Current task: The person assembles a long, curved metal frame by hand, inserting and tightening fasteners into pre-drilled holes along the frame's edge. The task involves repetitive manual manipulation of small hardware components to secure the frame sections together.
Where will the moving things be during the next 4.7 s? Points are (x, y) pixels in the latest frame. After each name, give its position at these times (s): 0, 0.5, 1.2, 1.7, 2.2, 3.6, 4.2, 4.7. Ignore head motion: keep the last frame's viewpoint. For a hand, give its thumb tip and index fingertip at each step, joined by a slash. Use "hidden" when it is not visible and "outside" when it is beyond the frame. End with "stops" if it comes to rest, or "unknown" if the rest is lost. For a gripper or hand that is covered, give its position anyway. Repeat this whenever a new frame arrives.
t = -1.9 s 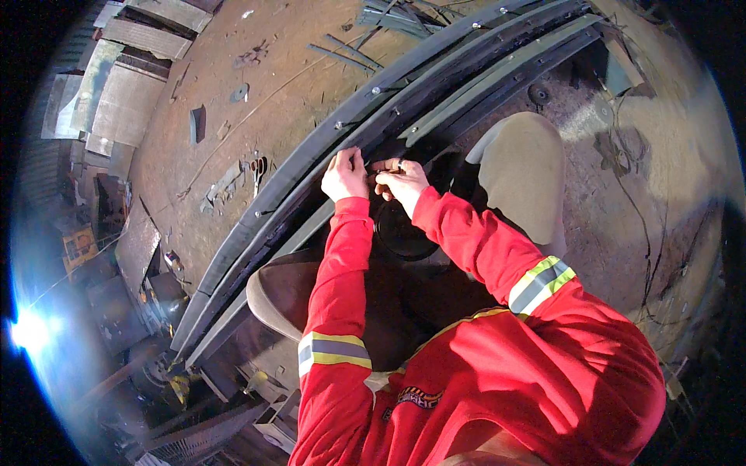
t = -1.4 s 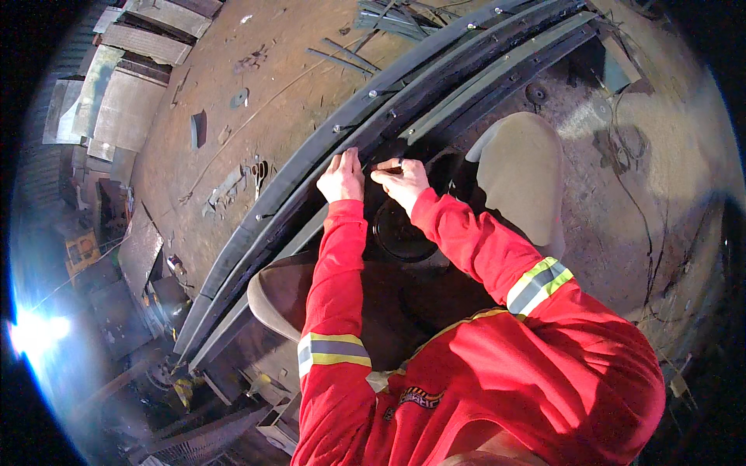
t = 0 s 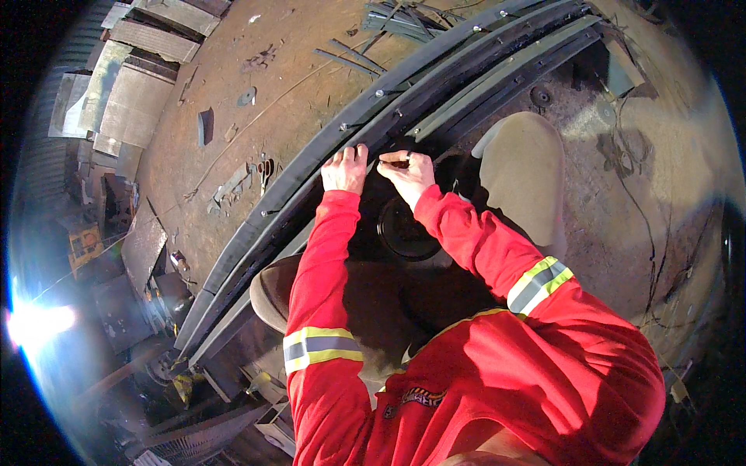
small metal nut: (379, 161) (378, 159) (370, 150) stops
left hand: (358, 157)/(358, 149) (317, 149)/(311, 146) (317, 162)/(313, 161) (337, 152)/(330, 149) (352, 161)/(349, 139) stops
right hand: (380, 165)/(382, 159) (375, 163)/(381, 161) (367, 152)/(372, 146) (368, 157)/(373, 147) (367, 157)/(373, 151) (364, 159)/(373, 153) (368, 156)/(376, 148) (367, 157)/(376, 147)

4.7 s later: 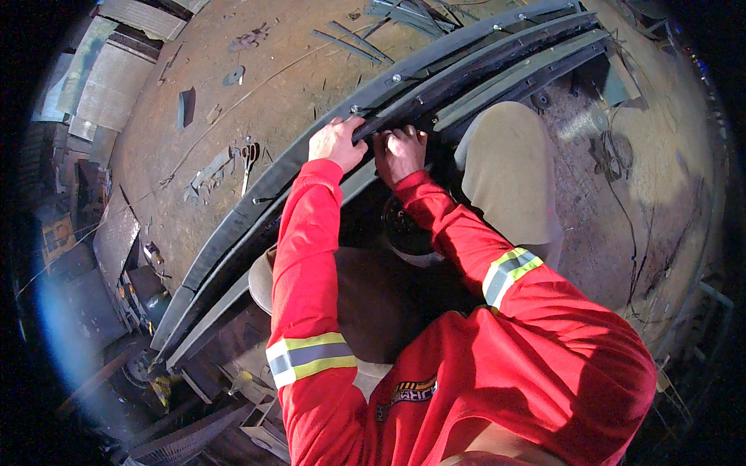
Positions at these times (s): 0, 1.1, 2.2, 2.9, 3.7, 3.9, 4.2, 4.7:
left hand: (362, 143)/(360, 122) (362, 143)/(360, 123) (354, 149)/(353, 125) (352, 148)/(350, 126) (359, 150)/(358, 129) (361, 148)/(360, 124) (363, 145)/(358, 123) (317, 216)/(320, 204)
right hand: (376, 144)/(386, 133) (374, 151)/(384, 137) (369, 149)/(375, 141) (369, 140)/(373, 138) (371, 146)/(374, 143) (376, 137)/(381, 138) (385, 136)/(389, 131) (364, 156)/(354, 153)

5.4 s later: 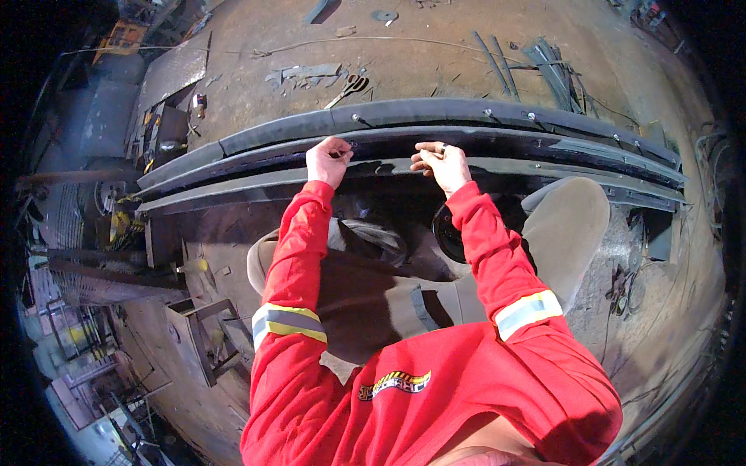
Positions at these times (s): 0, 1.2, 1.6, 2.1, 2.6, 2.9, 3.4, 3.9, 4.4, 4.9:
small metal nut: hidden hidden hidden (365, 154) (346, 152) (352, 145) stops
left hand: (352, 153)/(347, 147) (355, 143)/(345, 145) (355, 143)/(342, 146) (361, 153)/(370, 159) (351, 153)/(348, 153) (354, 148)/(347, 148) (356, 146)/(350, 146) (350, 145)/(347, 145) (350, 146)/(341, 151) (353, 146)/(341, 150)
right hand: (423, 151)/(417, 147) (411, 156)/(412, 153) (397, 160)/(398, 156) (374, 158)/(375, 153) (369, 148)/(365, 138) (358, 139)/(353, 126) (357, 142)/(353, 132) (358, 143)/(357, 130) (365, 145)/(356, 132) (367, 144)/(356, 133)

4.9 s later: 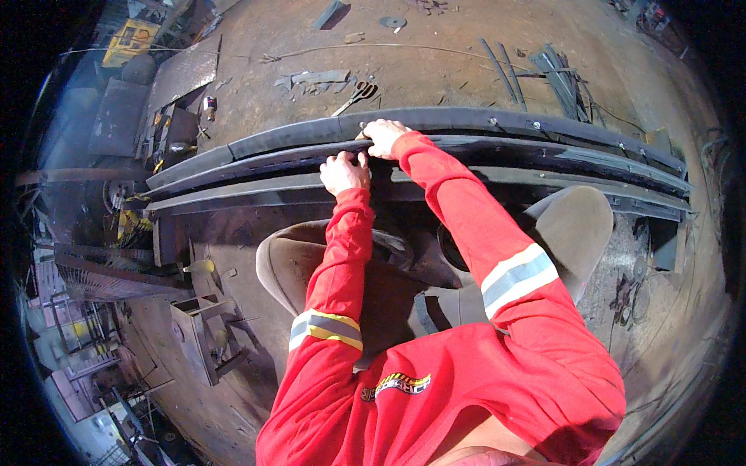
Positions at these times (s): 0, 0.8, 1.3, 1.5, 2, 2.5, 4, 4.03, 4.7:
right hand: (373, 152)/(362, 140) (371, 151)/(361, 140) (373, 151)/(361, 140) (370, 151)/(359, 142) (353, 145)/(360, 141) (355, 147)/(361, 139) (352, 146)/(360, 140) (351, 145)/(358, 139) (361, 152)/(359, 140)

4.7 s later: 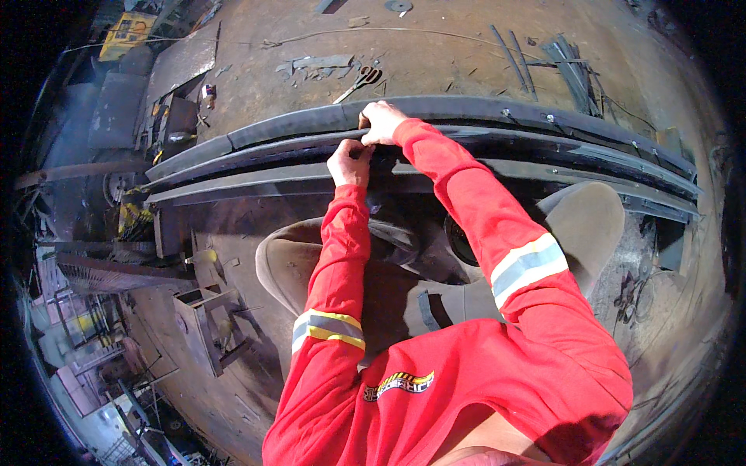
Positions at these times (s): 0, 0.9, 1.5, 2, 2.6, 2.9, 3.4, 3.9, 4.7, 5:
right hand: (367, 141)/(365, 128) (359, 134)/(366, 128) stops

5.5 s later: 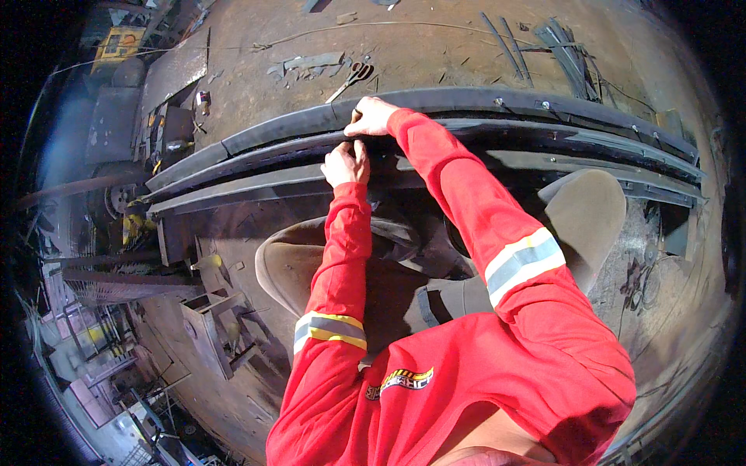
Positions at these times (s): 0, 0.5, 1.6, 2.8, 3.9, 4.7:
small metal nut: (353, 142) (352, 141) (353, 140) (351, 159) hidden hidden
left hand: (360, 140)/(354, 149) (357, 141)/(349, 146) (360, 142)/(354, 148) (346, 161)/(344, 154) (356, 139)/(355, 126) (324, 145)/(317, 134)

